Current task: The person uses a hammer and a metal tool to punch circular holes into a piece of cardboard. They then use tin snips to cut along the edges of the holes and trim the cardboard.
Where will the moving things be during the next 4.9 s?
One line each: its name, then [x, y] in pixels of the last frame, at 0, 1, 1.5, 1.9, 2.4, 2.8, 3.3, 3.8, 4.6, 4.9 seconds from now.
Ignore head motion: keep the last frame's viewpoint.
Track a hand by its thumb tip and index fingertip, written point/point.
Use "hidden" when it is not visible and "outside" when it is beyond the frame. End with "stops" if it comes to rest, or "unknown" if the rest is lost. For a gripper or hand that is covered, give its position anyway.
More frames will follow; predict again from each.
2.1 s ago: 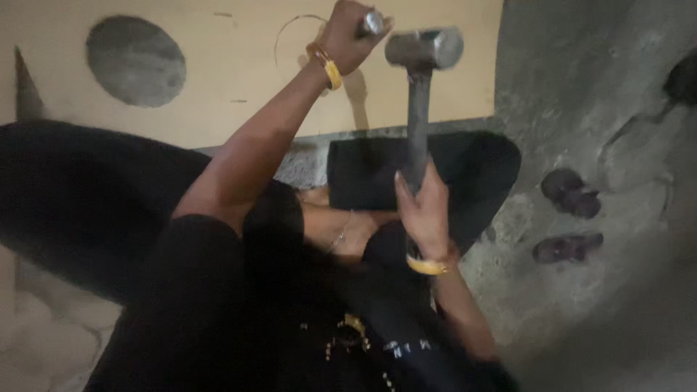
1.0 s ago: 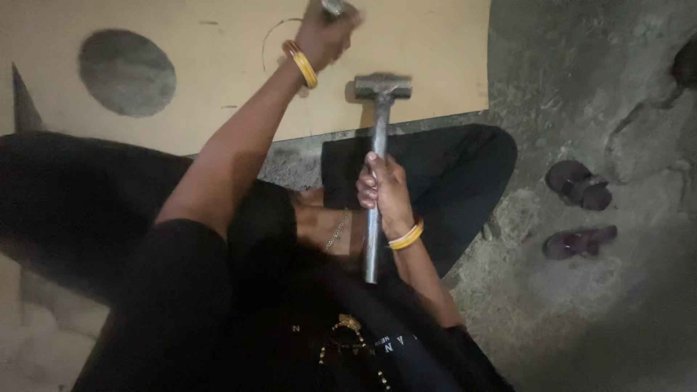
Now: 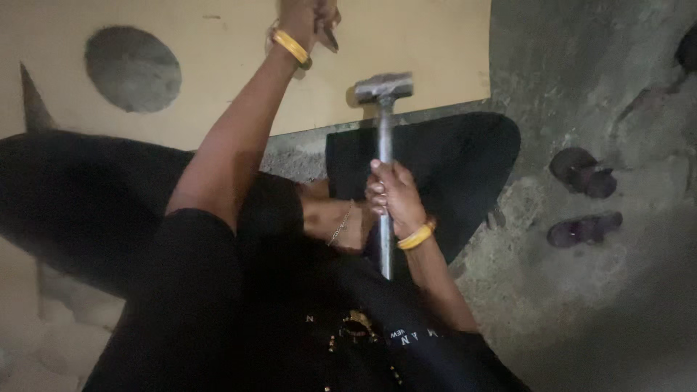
steel hammer: [386, 142] [393, 148] [397, 152] [392, 151] outside [414, 139] [383, 155] [663, 130] [375, 151] [345, 154]
metal chisel: [323, 24] [362, 49] [331, 29] [331, 32] [356, 61] [352, 47] [319, 50] [351, 61] [276, 31] [188, 40]
left hand: outside [380, 54]/[359, 63] outside/[332, 6] [360, 14]/[345, 33] [380, 60]/[351, 72] [375, 41]/[363, 41] [332, 14]/[316, 40] [374, 58]/[349, 74] [299, 17]/[295, 40] outside/[200, 34]

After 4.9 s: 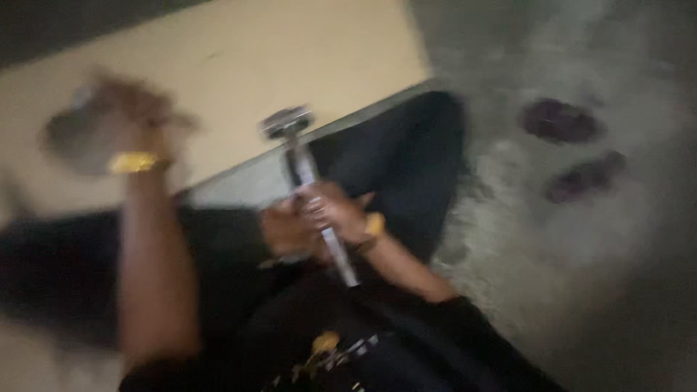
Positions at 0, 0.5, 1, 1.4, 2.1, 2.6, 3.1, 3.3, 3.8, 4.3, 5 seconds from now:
steel hammer: [306, 171] [297, 158] [298, 156] [440, 10] [309, 125] [306, 147] outside [264, 111] [316, 142] [312, 136] [460, 80]
metal chisel: [125, 107] [148, 93] [175, 88] [213, 82] [169, 63] [179, 87] [228, 76] [226, 76] [212, 84] [198, 93] [240, 78]
left hand: [109, 69]/[136, 99] [121, 58]/[140, 93] [180, 61]/[181, 74] [219, 55]/[221, 86] [180, 31]/[166, 38] [153, 44]/[170, 53] [229, 52]/[236, 75] [228, 50]/[236, 61] unknown
right hand: [307, 188]/[304, 197] [299, 186]/[306, 191] [295, 184]/[304, 187] [390, 103]/[381, 90] [316, 173]/[322, 171] [309, 178]/[318, 178] [575, 38]/outside [291, 154]/[296, 138] [319, 178]/[330, 177] [314, 177]/[325, 174] [463, 121]/[500, 85]

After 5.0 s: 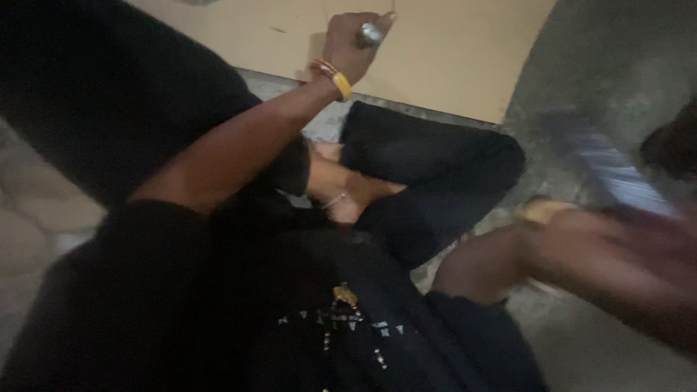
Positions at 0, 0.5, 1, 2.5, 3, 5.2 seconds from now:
steel hammer: [626, 183] [403, 137] [397, 130] [403, 137] [405, 130] [510, 43]
metal chisel: [368, 35] [335, 25] hidden [340, 18] [338, 22] hidden
left hand: [391, 18]/[375, 38] [354, 8]/[355, 2] unknown
right hand: [610, 211]/[651, 204] [382, 171]/[387, 174] [376, 163]/[383, 166] [377, 170]/[385, 173] [378, 167]/[385, 170] [447, 108]/[443, 113]

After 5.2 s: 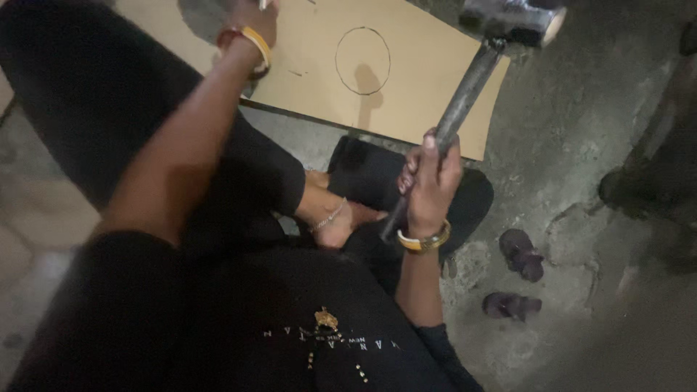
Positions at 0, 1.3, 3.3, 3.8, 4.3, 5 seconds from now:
steel hammer: [468, 93] [339, 175] [374, 133] stops
metal chisel: hidden outside hidden hidden [341, 64] [346, 58]
tan cardboard sheet with round holes: [296, 46] [381, 3] [211, 17] stops
right hand: [421, 142]/[418, 147] [328, 63]/[342, 51] [368, 142]/[360, 149] [359, 151]/[352, 159] [360, 149]/[352, 158] [358, 146]/[358, 155]

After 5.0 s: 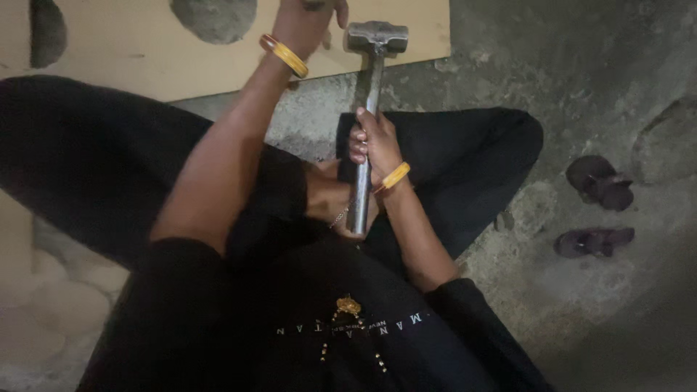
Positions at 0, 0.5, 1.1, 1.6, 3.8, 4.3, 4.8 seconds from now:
steel hammer: [372, 93] [370, 95] [367, 56] hidden hidden outside [409, 138]
metal chisel: [316, 9] [314, 21] [333, 3] [343, 4] hidden hidden hidden
left hand: [335, 3]/[340, 17] [331, 7]/[330, 21] [358, 1]/[349, 20] outside/[344, 24] unknown
right hand: [359, 111]/[363, 120] [357, 113]/[362, 125] [373, 108]/[387, 92] outside outside [381, 53]/[388, 48] [392, 165]/[398, 166]

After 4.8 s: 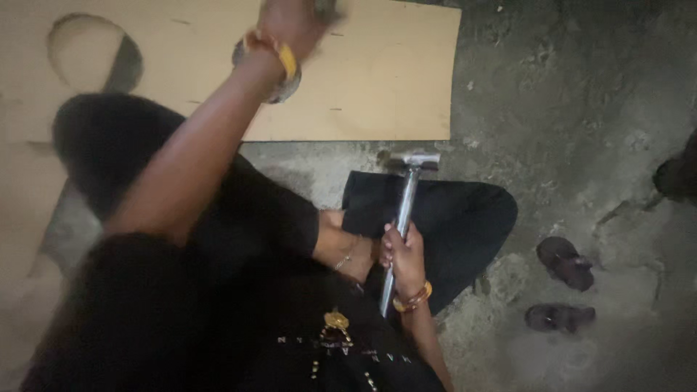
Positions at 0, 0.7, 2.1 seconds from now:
steel hammer: [405, 207] [412, 188] [377, 164]
metal chisel: hidden [211, 87] [304, 81]
tan cardboard sheet with round holes: [202, 63] [170, 36] [156, 59]
right hand: [387, 227]/[392, 229] [389, 217]/[394, 219] [361, 185]/[368, 193]

